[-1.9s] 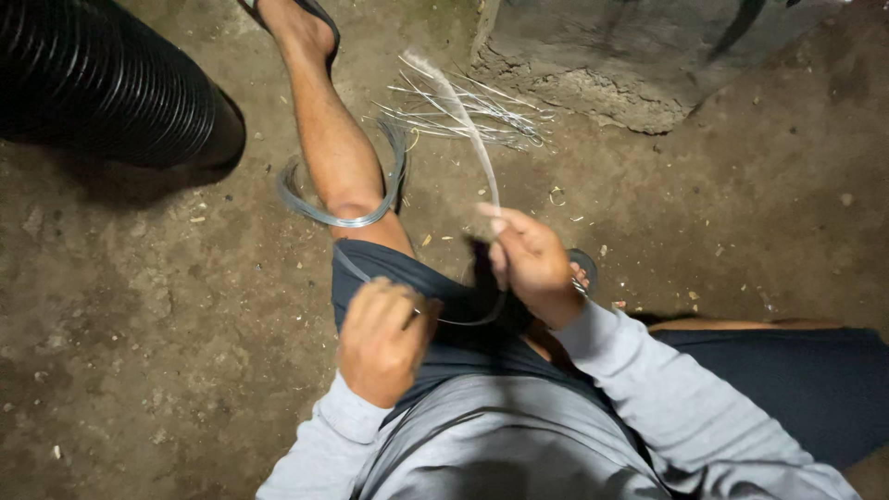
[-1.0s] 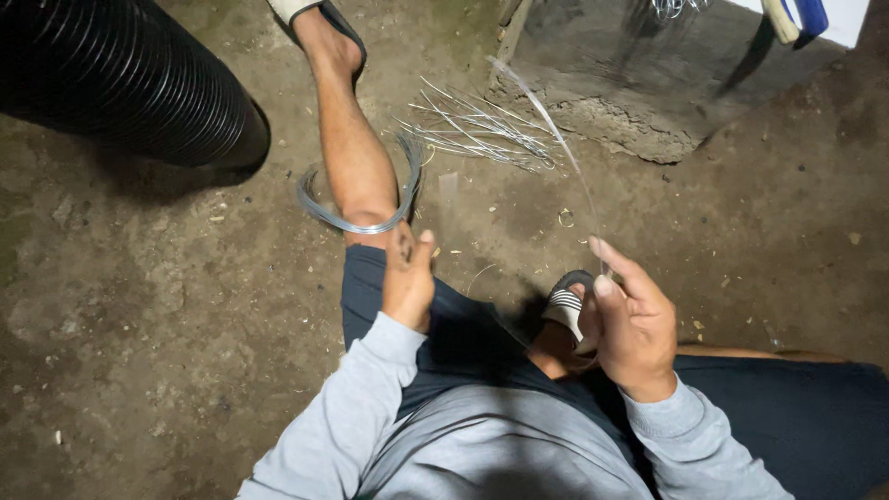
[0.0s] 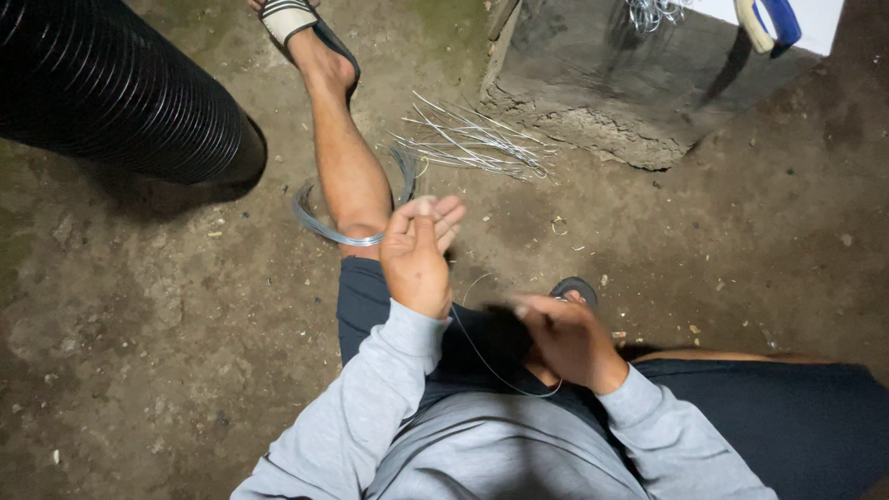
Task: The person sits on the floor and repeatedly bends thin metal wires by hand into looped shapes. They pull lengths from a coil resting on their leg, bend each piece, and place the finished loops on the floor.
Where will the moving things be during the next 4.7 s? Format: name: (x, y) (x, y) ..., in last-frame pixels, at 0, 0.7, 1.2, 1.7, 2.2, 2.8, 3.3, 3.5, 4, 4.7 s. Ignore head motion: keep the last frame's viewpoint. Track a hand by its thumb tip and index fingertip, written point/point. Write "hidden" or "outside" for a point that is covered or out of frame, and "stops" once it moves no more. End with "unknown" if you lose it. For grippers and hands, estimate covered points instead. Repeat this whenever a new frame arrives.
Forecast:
thin metal wire: (535, 393) (539, 244) (535, 256) (469, 262) (466, 266) (460, 272) (537, 258) (519, 244) (522, 276) (515, 261)
left hand: (425, 209)/(434, 202) (533, 256)/(539, 245) (530, 264)/(534, 253) (419, 192)/(435, 190) (342, 183)/(356, 186) (268, 202)/(288, 206) (377, 205)/(351, 177) (532, 276)/(517, 258) (544, 281)/(547, 278) (539, 287)/(540, 287)
right hand: (529, 314)/(510, 312) (554, 239)/(574, 213) (550, 246)/(564, 240) (478, 286)/(484, 265) (534, 301)/(547, 294) (592, 310)/(605, 298) (588, 273)/(586, 275) (581, 271)/(581, 273) (557, 290)/(555, 295) (554, 293)/(549, 301)

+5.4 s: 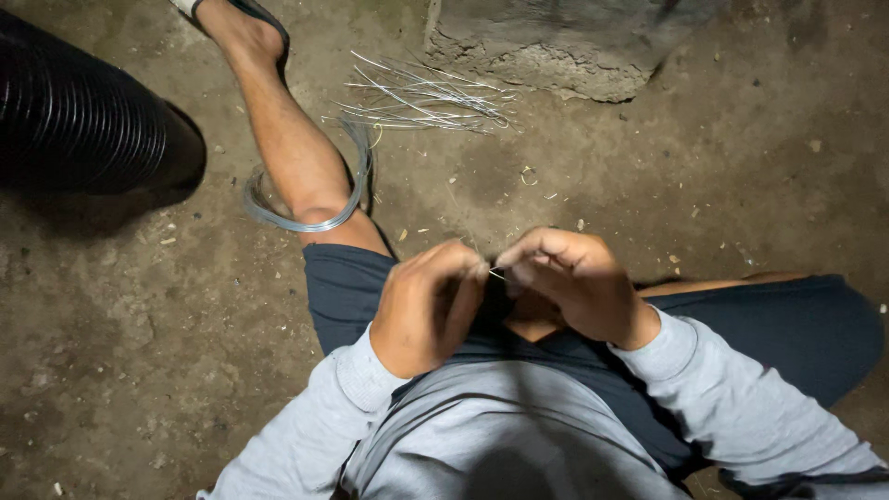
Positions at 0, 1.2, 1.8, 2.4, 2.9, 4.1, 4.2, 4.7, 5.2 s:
thin metal wire: (493, 272) (454, 220) (462, 230) (491, 312) (495, 333) (432, 82) stops
left hand: (475, 281)/(471, 277) (478, 303)/(480, 297) (480, 320)/(477, 329) (489, 324)/(489, 287) (461, 348)/(464, 335) (337, 225)/(330, 217) (330, 224)/(328, 219) (325, 223)/(324, 216) (418, 328)/(422, 306)
right hand: (518, 264)/(504, 267) (511, 295)/(514, 307) (505, 331)/(506, 315) (533, 336)/(518, 313) (636, 315)/(635, 322) (532, 106)/(531, 112) (526, 141)/(523, 139) (487, 211)/(487, 204) (439, 220)/(425, 199)

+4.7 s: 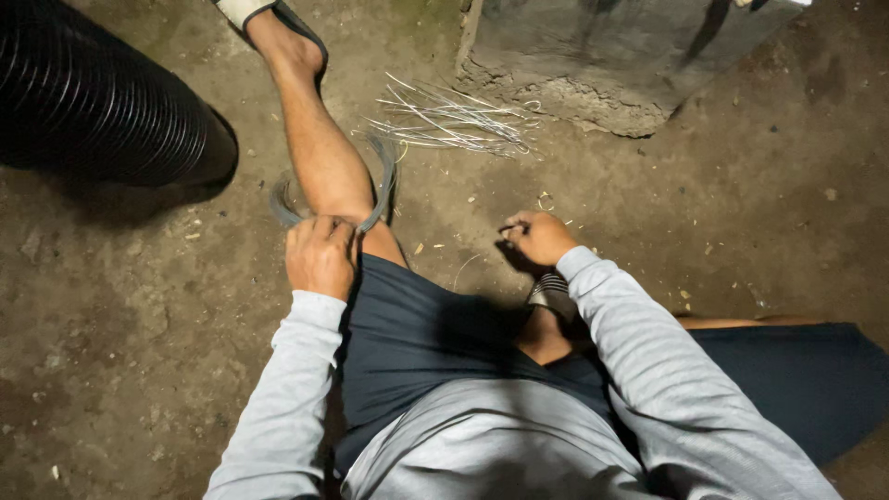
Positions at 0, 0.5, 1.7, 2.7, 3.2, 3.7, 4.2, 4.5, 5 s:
thin metal wire: hidden (466, 309) (504, 390) (488, 247) (492, 262) (455, 325) (428, 275) (412, 273) (410, 270)
left hand: (354, 234)/(352, 228) (441, 345)/(447, 323) (353, 244)/(369, 235) (477, 266)/(485, 253) (489, 274)/(496, 259) (413, 226)/(429, 217) (343, 201)/(362, 191) (255, 203)/(274, 191) (226, 206)/(246, 206)
right hand: (508, 232)/(507, 225) (465, 239)/(452, 218) (498, 309)/(485, 284) (499, 252)/(510, 220) (502, 255)/(517, 237) (476, 277)/(484, 229) (453, 291)/(452, 282) (504, 289)/(509, 282) (551, 283)/(554, 274)

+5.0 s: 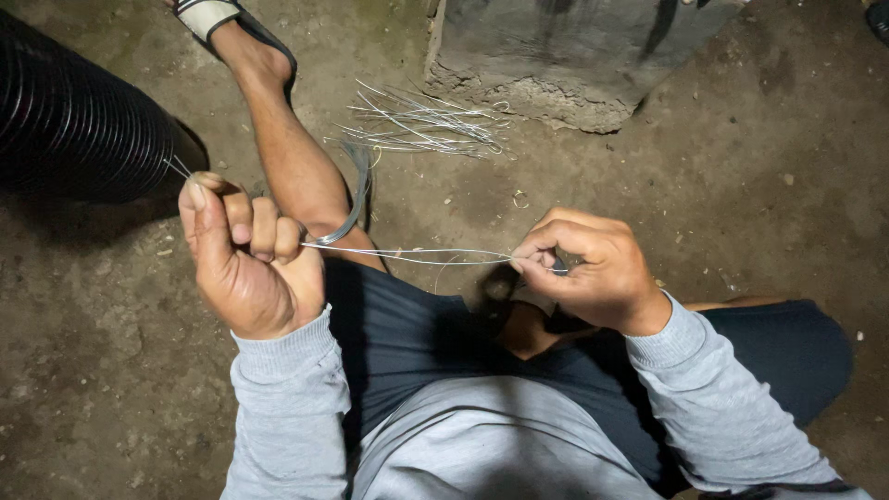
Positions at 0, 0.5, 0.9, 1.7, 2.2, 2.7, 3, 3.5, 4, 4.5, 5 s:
thin metal wire: (382, 253) (393, 231) (468, 242) (457, 230) (473, 254) (477, 273) (476, 292) (454, 258) (462, 272) (458, 278) (451, 282)
left hand: (197, 196)/(217, 195) (219, 191)/(226, 167) (477, 264)/(462, 239) (480, 254)/(479, 253) (476, 271)/(466, 277) (459, 280)/(452, 282) (468, 303)/(464, 297) (469, 300)/(474, 310) (464, 301)/(463, 302) (467, 312)/(466, 330) (458, 309)/(451, 265)
right hand: (520, 262)/(522, 252) (516, 253)/(516, 253) (506, 250)/(505, 250) (504, 259)/(499, 268) (498, 272)/(497, 276) (501, 276)/(488, 280) (497, 291)/(492, 308) (501, 327)/(486, 302) (492, 292)/(483, 303) (497, 331)/(482, 312) (511, 342)/(488, 299)

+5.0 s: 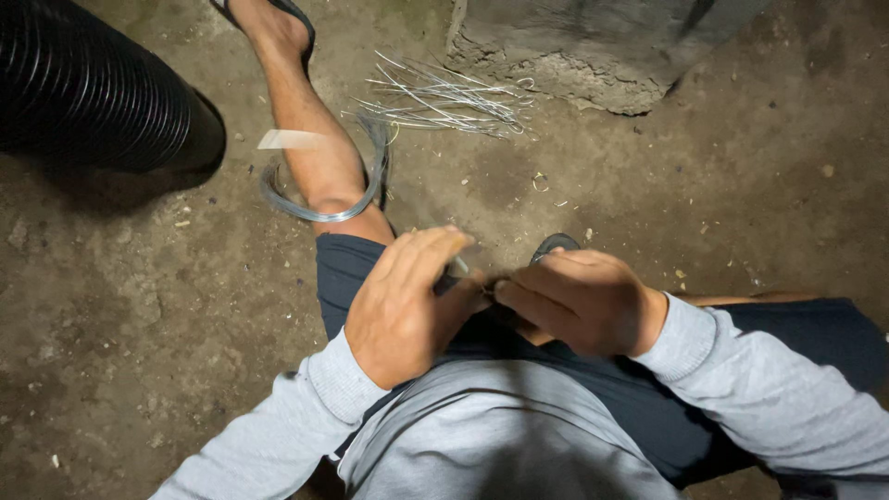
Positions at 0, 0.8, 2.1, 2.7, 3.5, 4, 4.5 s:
thin metal wire: (465, 269) (475, 248) (449, 85) (449, 85) (449, 85) hidden hidden
thin metal wire: hidden hidden hidden hidden (442, 288) (488, 339) (503, 343)
left hand: (471, 298)/(466, 252) (358, 285)/(361, 280) (349, 222)/(346, 212) (344, 223)/(339, 218) (425, 306)/(414, 305) (338, 283)/(307, 253) (308, 228)/(328, 216)
right hand: (524, 333)/(502, 288) (616, 229)/(611, 225) (531, 224)/(532, 204) (484, 237)/(484, 221) (442, 231)/(431, 217) (506, 232)/(492, 203) (524, 250)/(516, 216)

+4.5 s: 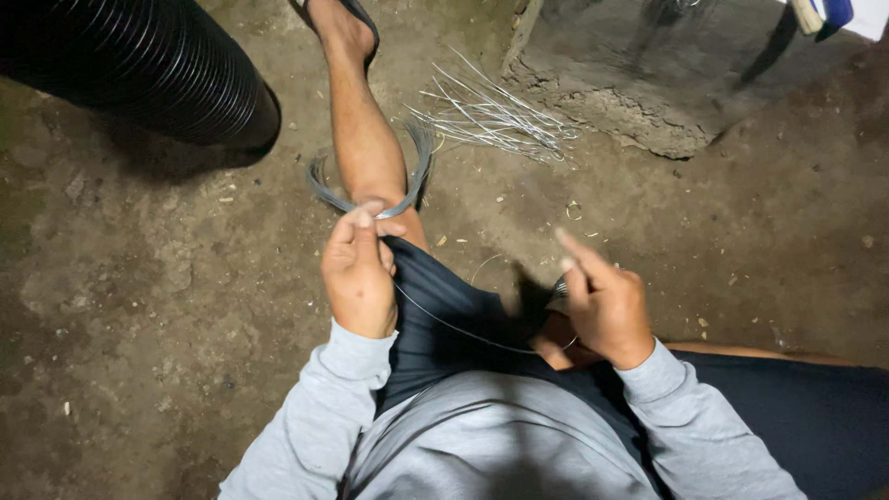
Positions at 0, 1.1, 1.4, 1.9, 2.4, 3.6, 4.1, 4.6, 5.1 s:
thin metal wire: (535, 351) (556, 241) (589, 241) (567, 236) (513, 315) (482, 241) (473, 236) (547, 232) (489, 246)
left hand: (362, 216)/(380, 207) (532, 242)/(542, 225) (567, 258)/(580, 233) (548, 240)/(557, 235) (474, 200)/(490, 201) (330, 154)/(354, 162) (314, 153)/(339, 160) (405, 179)/(376, 148) (571, 261)/(567, 245)
right hand: (566, 264)/(562, 230) (569, 254)/(597, 214) (589, 244)/(612, 224) (609, 261)/(646, 208) (807, 336)/(837, 352) (587, 284)/(599, 276) (616, 277)/(620, 272) (605, 255)/(603, 251) (579, 268)/(572, 268)

